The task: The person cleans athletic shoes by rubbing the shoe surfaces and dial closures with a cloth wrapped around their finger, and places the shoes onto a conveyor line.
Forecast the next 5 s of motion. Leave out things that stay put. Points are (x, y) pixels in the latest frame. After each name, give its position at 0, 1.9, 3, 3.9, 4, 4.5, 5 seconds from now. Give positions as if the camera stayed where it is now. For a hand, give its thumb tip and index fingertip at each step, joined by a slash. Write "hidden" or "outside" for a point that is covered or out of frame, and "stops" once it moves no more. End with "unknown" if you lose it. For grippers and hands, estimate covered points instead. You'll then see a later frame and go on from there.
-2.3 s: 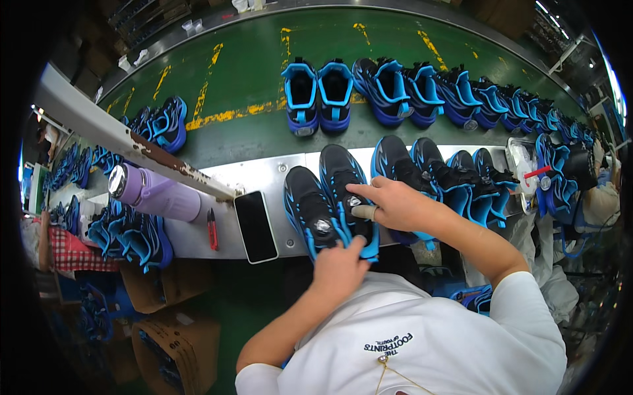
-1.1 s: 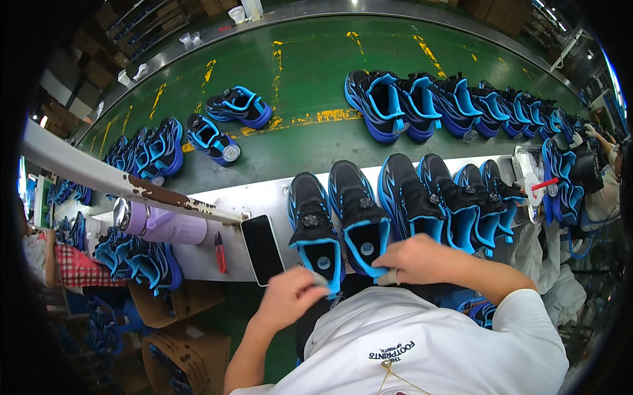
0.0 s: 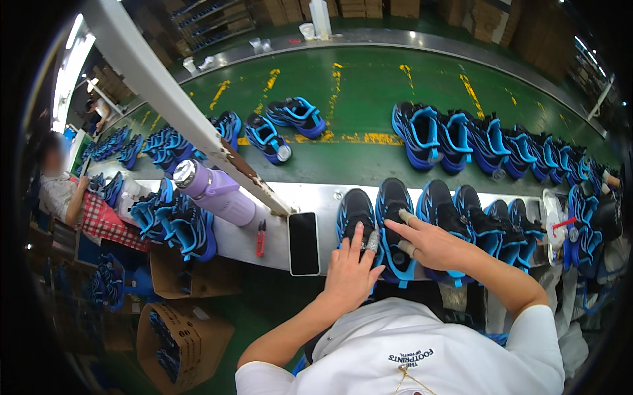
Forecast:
black and blue athletic shoe: (356, 229) (372, 237) (377, 234) (377, 234) (377, 234) (377, 234) (387, 236)
black and blue athletic shoe: (396, 229) (406, 229) (407, 225) (408, 220) (407, 222) (410, 220) (423, 225)
left hand: (379, 267)/(371, 247) (379, 254)/(370, 244) (412, 251)/(417, 250) (416, 252)/(422, 251) (417, 251)/(424, 249) (425, 255)/(431, 256) (394, 249)/(384, 241)
right hand: (404, 248)/(391, 227) (405, 238)/(404, 225) (414, 242)/(406, 229) (418, 239)/(409, 227) (416, 240)/(413, 226) (419, 240)/(415, 224) (430, 219)/(425, 208)

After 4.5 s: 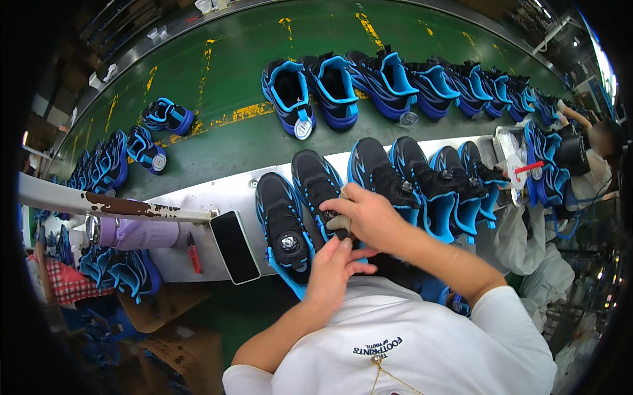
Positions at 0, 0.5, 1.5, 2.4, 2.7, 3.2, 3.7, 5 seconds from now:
black and blue athletic shoe: (284, 232) (293, 231) (306, 231) (318, 230) (320, 226) (327, 222) (327, 217) (224, 125)
black and blue athletic shoe: (321, 201) (336, 208) (346, 207) (359, 201) (359, 201) (359, 201) (370, 212) (259, 103)
black and blue athletic shoe: (289, 97) (289, 97) (289, 97) (289, 97) (289, 97) (289, 97) (289, 97) (351, 214)
black and blue athletic shoe: (331, 91) (331, 91) (331, 91) (331, 91) (331, 91) (331, 91) (334, 89) (389, 206)
left hand: (348, 243)/(358, 238) (309, 242)/(294, 236) (323, 244)/(309, 231) (311, 261)/(312, 253) (333, 264)/(341, 253) (349, 264)/(355, 251) (381, 265)/(372, 247) (324, 219)/(321, 197)
right hand: (337, 224)/(327, 207) (341, 201)/(332, 187) (347, 210)/(339, 201) (340, 226)/(326, 216) (332, 245)/(317, 232) (332, 243)/(326, 225) (336, 130)/(338, 110) (401, 231)/(388, 203)

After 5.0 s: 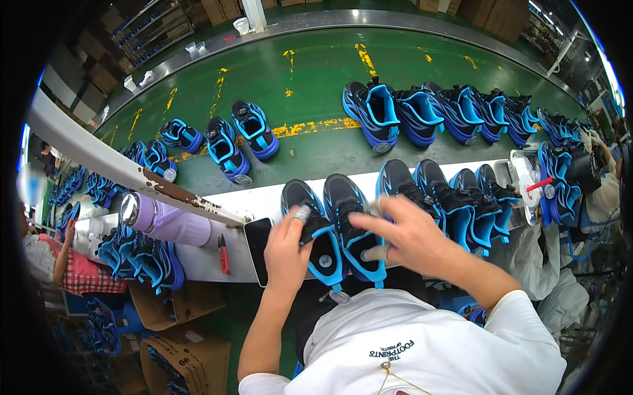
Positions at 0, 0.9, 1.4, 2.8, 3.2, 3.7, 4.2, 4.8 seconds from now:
black and blue athletic shoe: (313, 232) (328, 243) (332, 244) (342, 243) stops
black and blue athletic shoe: (355, 227) (370, 231) (374, 234) (385, 231) (387, 228) (387, 224) stops
left hand: (302, 236)/(299, 216) (339, 262)/(342, 254) (349, 253)/(340, 243) (349, 256)/(343, 239) (388, 272)/(389, 263) (396, 255)/(403, 255) stops
right hand: (370, 253)/(354, 225) (379, 258)/(362, 237) (381, 249)/(371, 232) (392, 244)/(385, 233) (392, 247)/(382, 231) (397, 244)/(389, 230) (395, 242)/(389, 230) (401, 242)/(389, 230)

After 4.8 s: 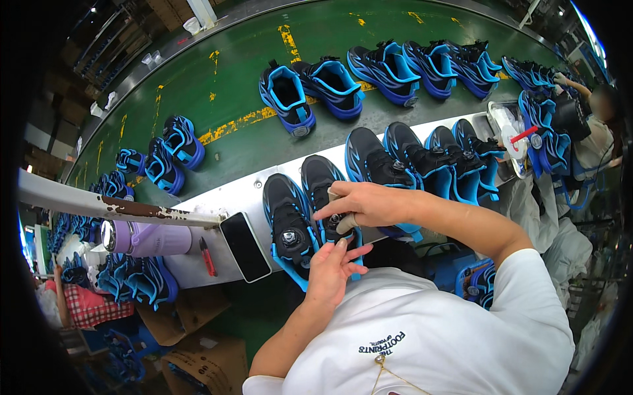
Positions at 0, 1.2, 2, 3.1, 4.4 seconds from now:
black and blue athletic shoe: (289, 229) (301, 228) (298, 228) (294, 227) (205, 159)
black and blue athletic shoe: (328, 205) (340, 210) (337, 209) (336, 211) (250, 141)
black and blue athletic shoe: (288, 99) (288, 99) (288, 99) (288, 99) (266, 92)
black and blue athletic shoe: (330, 88) (330, 88) (330, 88) (330, 88) (303, 87)
left hand: (343, 238)/(354, 238) (311, 239)/(298, 225) (306, 245)/(299, 224) (306, 255)/(318, 246) (259, 181)/(241, 173)
right hand: (343, 226)/(327, 215) (321, 203)/(315, 196) (322, 204)/(316, 199) (311, 240)/(294, 232) (284, 120)/(296, 101)

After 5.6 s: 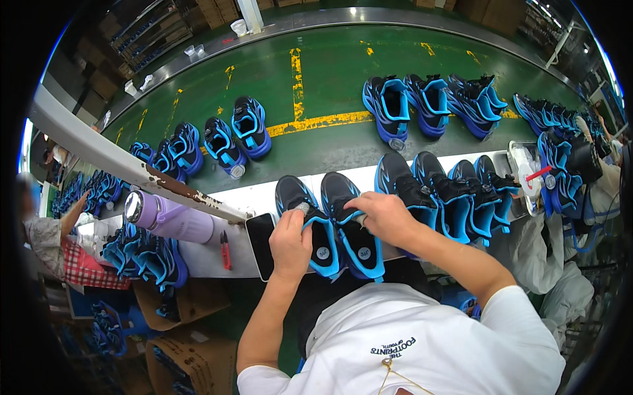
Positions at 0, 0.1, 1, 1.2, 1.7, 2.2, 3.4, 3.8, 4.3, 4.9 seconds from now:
black and blue athletic shoe: (308, 225) (308, 226) (318, 233) (319, 235) (323, 234) (333, 234) (333, 234) (333, 234) (333, 234) (346, 234)
black and blue athletic shoe: (352, 223) (352, 224) (361, 224) (362, 225) (367, 223) (372, 224) (374, 220) (375, 221) (377, 222) (388, 223)
left hand: (307, 225)/(306, 211) (306, 231)/(306, 216) (334, 242)/(326, 231) (333, 244)/(326, 233) (337, 238)/(327, 232) (355, 255)/(357, 242) (394, 243)/(402, 242) (397, 244)/(405, 242) (403, 242)/(412, 241) (359, 235)/(355, 222)
right hand: (364, 222)/(347, 208) (365, 224)/(347, 209) (369, 237)/(360, 224) (373, 236)/(363, 224) (376, 233)/(369, 222) (383, 239)/(372, 226) (393, 235)/(383, 224) (393, 234)/(385, 220) (395, 235)/(390, 219) (410, 212)/(403, 203)

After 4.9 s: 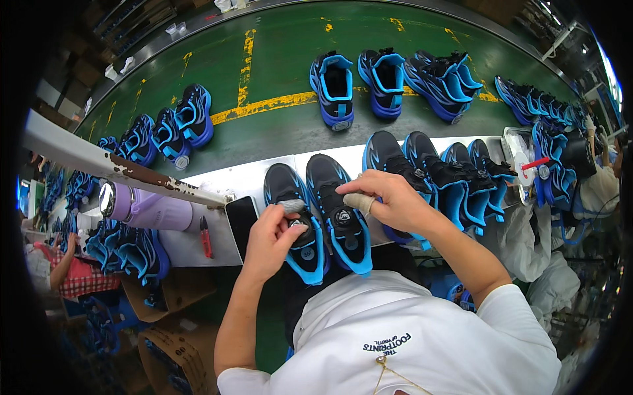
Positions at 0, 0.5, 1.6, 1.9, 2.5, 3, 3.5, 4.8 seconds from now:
black and blue athletic shoe: (295, 221) (300, 220) (312, 219) (314, 219) (319, 215) (320, 214) (323, 218) (341, 213)
black and blue athletic shoe: (337, 211) (343, 211) (355, 208) (358, 208) (374, 206) stops
left hand: (298, 226)/(294, 212) (315, 236)/(305, 218) (325, 236)/(316, 220) (331, 230)/(321, 210) (328, 248)/(338, 240) (336, 246)/(345, 237) (343, 224)/(319, 218) (362, 251)/(364, 238)
right hand: (348, 204)/(342, 193) (349, 206)/(340, 199) (357, 204)/(347, 198) (359, 204)/(349, 199) (337, 230)/(321, 225) (336, 230)/(327, 219) (342, 238)/(334, 206) (365, 222)/(351, 212)

